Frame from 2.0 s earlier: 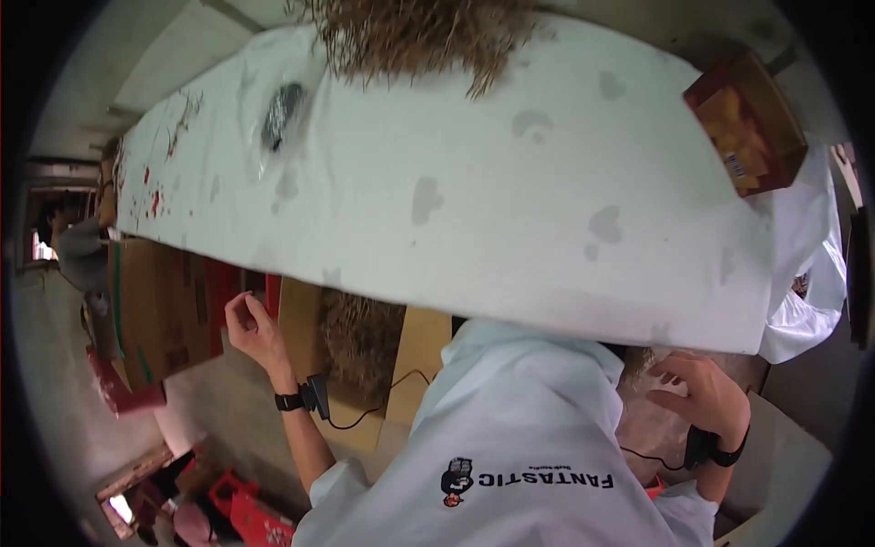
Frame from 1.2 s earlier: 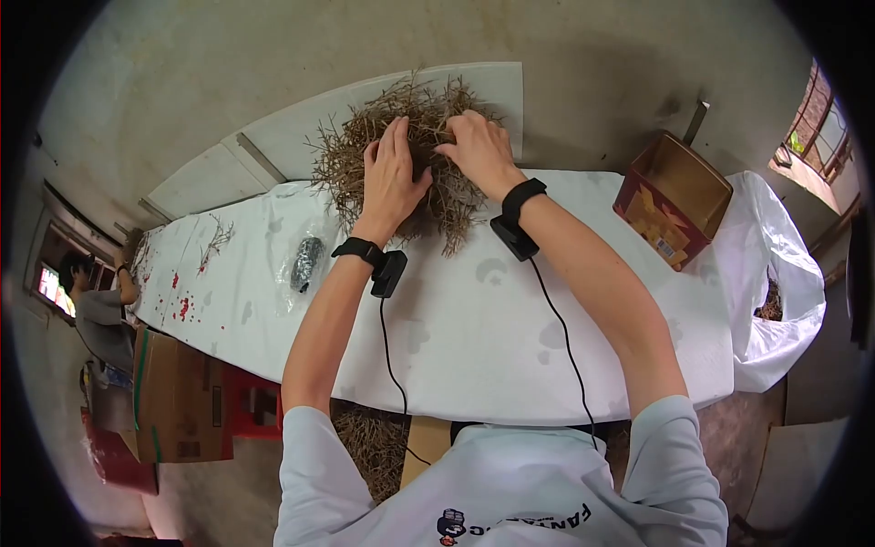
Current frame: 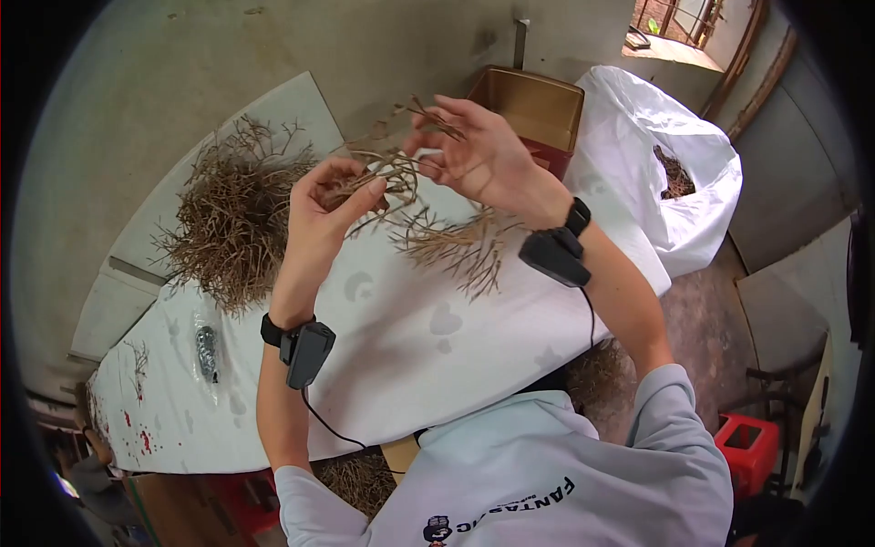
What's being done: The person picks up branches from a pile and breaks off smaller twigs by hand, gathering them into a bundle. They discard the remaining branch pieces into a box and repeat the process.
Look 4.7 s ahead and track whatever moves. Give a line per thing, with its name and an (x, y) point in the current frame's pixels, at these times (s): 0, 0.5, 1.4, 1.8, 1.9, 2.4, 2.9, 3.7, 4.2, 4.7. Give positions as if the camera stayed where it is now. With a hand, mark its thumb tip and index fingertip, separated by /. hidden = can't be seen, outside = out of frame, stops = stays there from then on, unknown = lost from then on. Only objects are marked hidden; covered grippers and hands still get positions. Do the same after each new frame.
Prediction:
tangled cluster of brown branches: (431, 205) (468, 239) (454, 240) (466, 246) (468, 250) (465, 261) (469, 273) (470, 257) stops
bundle of short brown twigs: hidden hidden hidden hidden hidden hidden (403, 249) (377, 256) (394, 246) (402, 242)
left hand: (378, 185)/(376, 171) (404, 252)/(401, 240) (421, 235)/(419, 228) (429, 235)/(423, 226) (428, 238)/(423, 228) (425, 252)/(411, 254) (399, 225)/(378, 241) (388, 223)/(387, 220) (411, 219)/(429, 229) (413, 210)/(429, 217)
right hand: (443, 101)/(411, 126) (479, 212)/(454, 178) (486, 191)/(488, 156) (460, 244)/(452, 222) (461, 253)/(453, 236) (444, 258)/(444, 248) (448, 278)/(453, 273) (454, 258)/(447, 235) (455, 251)/(443, 222) (461, 261)/(452, 251)

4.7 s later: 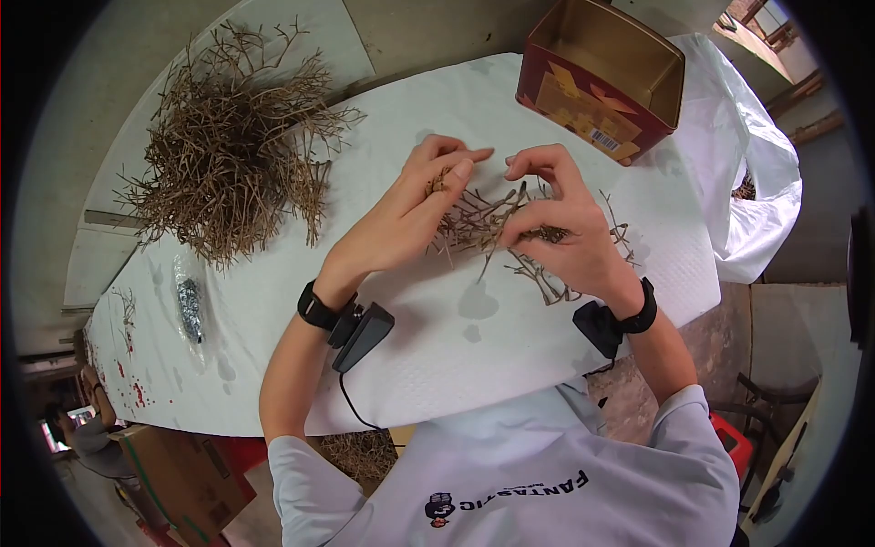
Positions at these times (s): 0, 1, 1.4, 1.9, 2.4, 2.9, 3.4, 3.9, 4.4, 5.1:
tangled cluster of brown branches: (536, 239) (547, 250) (548, 255) (555, 263) (554, 266) (549, 266) (558, 251) (555, 246) (555, 245) (548, 247)
bundle of short brown twigs: (440, 202) (388, 175) (444, 223) (452, 229) (442, 208) (443, 213) (285, 137) (439, 191) (443, 195) (423, 183)
left hand: (466, 162)/(480, 169) (422, 128)/(457, 166) (474, 174)/(492, 219) (483, 181)/(496, 230) (472, 167)/(473, 203) (473, 195)/(444, 234) (273, 94)/(304, 146) (485, 202)/(467, 213) (489, 199)/(489, 200) (477, 202)/(469, 197)
right hand: (517, 239)/(511, 228) (517, 234)/(523, 213) (524, 243)/(527, 215) (518, 244)/(522, 236) (506, 249)/(524, 250) (505, 243)/(523, 248) (538, 179)/(536, 205) (557, 157)/(535, 182) (564, 163)/(528, 187) (514, 212)/(516, 214)

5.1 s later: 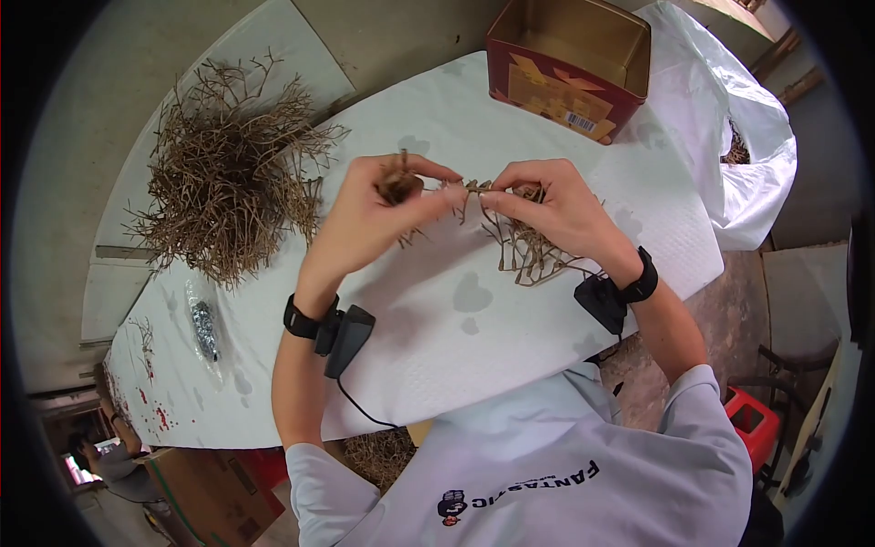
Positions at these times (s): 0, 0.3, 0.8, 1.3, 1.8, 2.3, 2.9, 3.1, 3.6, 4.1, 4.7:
tangled cluster of brown branches: (528, 232) (530, 246) (531, 244) (531, 244) (531, 239) (530, 244) (535, 261) (531, 246) (528, 253) stops
bundle of short brown twigs: (399, 186) (420, 206) (426, 192) (430, 193) (430, 191) (436, 213) (346, 162) (333, 159) (432, 215) (413, 196) (395, 180)
left hand: (451, 197)/(445, 194) (459, 226)/(448, 219) (475, 211)/(460, 205) (463, 206)/(451, 200) (483, 200)/(458, 202) (454, 235)/(434, 236) (358, 145)/(355, 151) (364, 129)/(364, 139) (478, 226)/(435, 236) (472, 211)/(417, 215) (445, 178)/(412, 193)
right hand: (491, 202)/(494, 204) (492, 230)/(511, 232) (497, 225)/(508, 223) (491, 207)/(489, 214) (497, 201)/(498, 202) (494, 220)/(492, 212) (497, 237)/(499, 235) (502, 231)/(487, 198) (500, 230)/(487, 142) (497, 202)/(501, 189) (491, 194)/(485, 170)

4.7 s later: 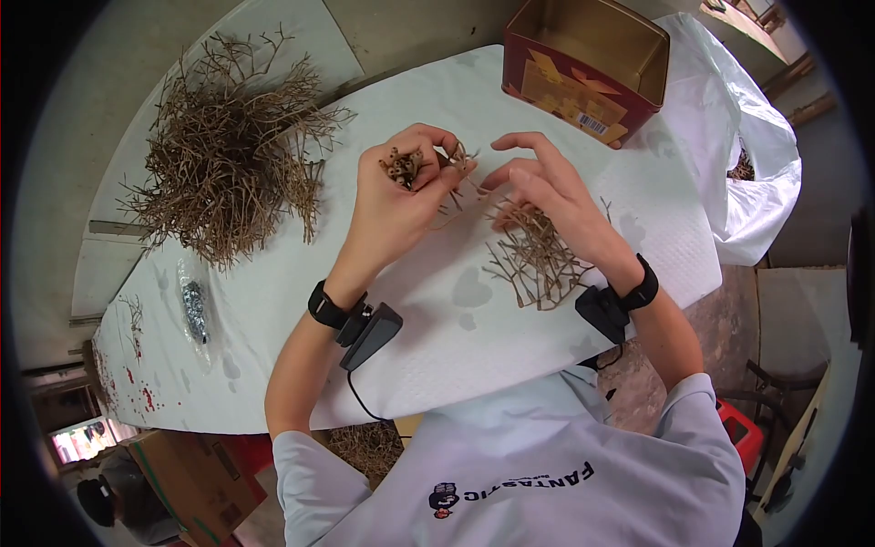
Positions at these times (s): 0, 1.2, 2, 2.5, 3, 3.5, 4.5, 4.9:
tangled cluster of brown branches: (536, 253) (628, 235) (540, 221) (513, 214) (516, 235) (518, 226) (523, 224) (530, 248)
bundle of short brown twigs: (403, 167) (306, 147) (448, 201) (420, 185) (447, 207) (434, 189) (383, 163) (383, 164)
left hand: (455, 169)/(419, 182) (323, 149)/(324, 141) (491, 221)/(490, 204) (473, 189)/(456, 186) (471, 224)/(461, 205) (442, 201)/(442, 189) (441, 170)/(406, 181) (390, 160)/(365, 169)
right hand: (501, 189)/(495, 164) (585, 182)/(582, 198) (539, 142)/(527, 154) (559, 137)/(560, 149) (502, 233)/(500, 210) (508, 215)/(518, 231) (516, 206)/(523, 229) (529, 230)/(537, 244)

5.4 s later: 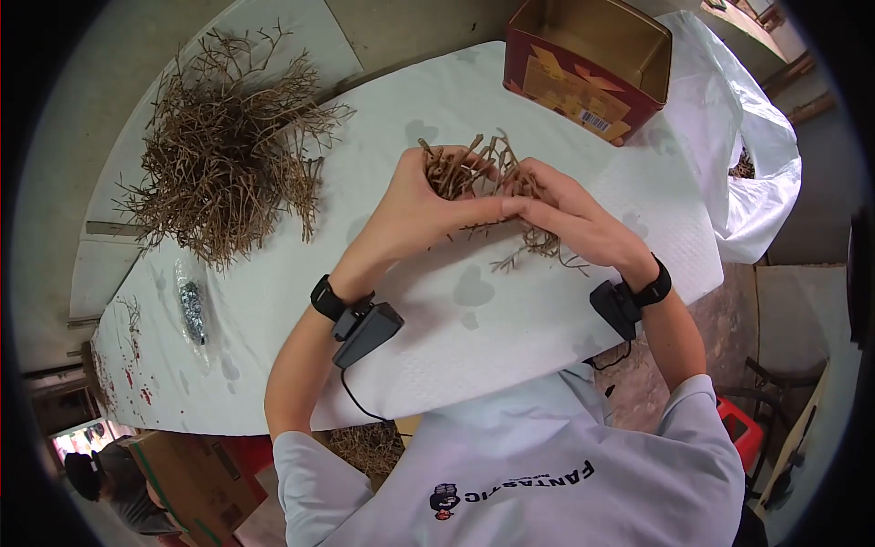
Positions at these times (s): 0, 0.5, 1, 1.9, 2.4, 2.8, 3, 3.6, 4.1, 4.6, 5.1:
tangled cluster of brown branches: (526, 205) (533, 209) (535, 210) (539, 198) (530, 202) (536, 212) (536, 213) (538, 197) (542, 199) (551, 174) (543, 186)
bundle of short brown twigs: (448, 174) (461, 187) (461, 194) (323, 141) (393, 162) (463, 212) (437, 192) (391, 158) (493, 224) (447, 202) (429, 183)
left hand: (505, 195)/(483, 185) (506, 211)/(493, 196) (496, 215)/(480, 210) (366, 143)/(369, 148) (446, 171)/(412, 175) (492, 227)/(478, 209) (492, 227)/(470, 216) (446, 193)/(399, 179) (517, 242)/(498, 214) (486, 208)/(481, 198) (470, 194)/(468, 190)
right hand: (515, 200)/(509, 197) (507, 206)/(528, 214) (514, 216)/(539, 217) (528, 168)/(533, 180) (529, 187)/(523, 195) (515, 196)/(519, 204) (518, 199)/(524, 204) (535, 190)/(539, 189) (525, 182)/(532, 191) (534, 175)/(543, 182) (533, 190)/(541, 189)

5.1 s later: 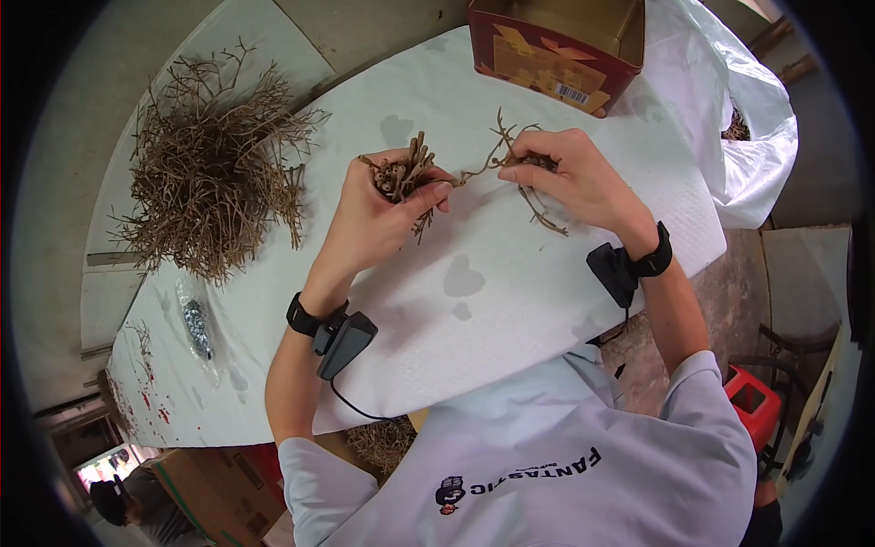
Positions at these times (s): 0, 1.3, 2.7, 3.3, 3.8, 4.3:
tangled cluster of brown branches: (520, 167) (504, 156) (518, 177) (510, 167) (492, 172) (578, 74)
bundle of short brown twigs: (402, 178) (396, 163) (434, 187) (419, 179) (419, 173) (348, 171)
left hand: (444, 183)/(442, 180) (456, 169)/(423, 180) (493, 208)/(468, 195) (468, 189)/(465, 184) (408, 201)/(410, 187) (390, 176)/(383, 177)
right hand: (510, 172)/(519, 170) (499, 152)/(483, 153) (509, 138)/(499, 161) (528, 128)/(517, 148) (532, 130)/(516, 142) (595, 75)/(551, 75)

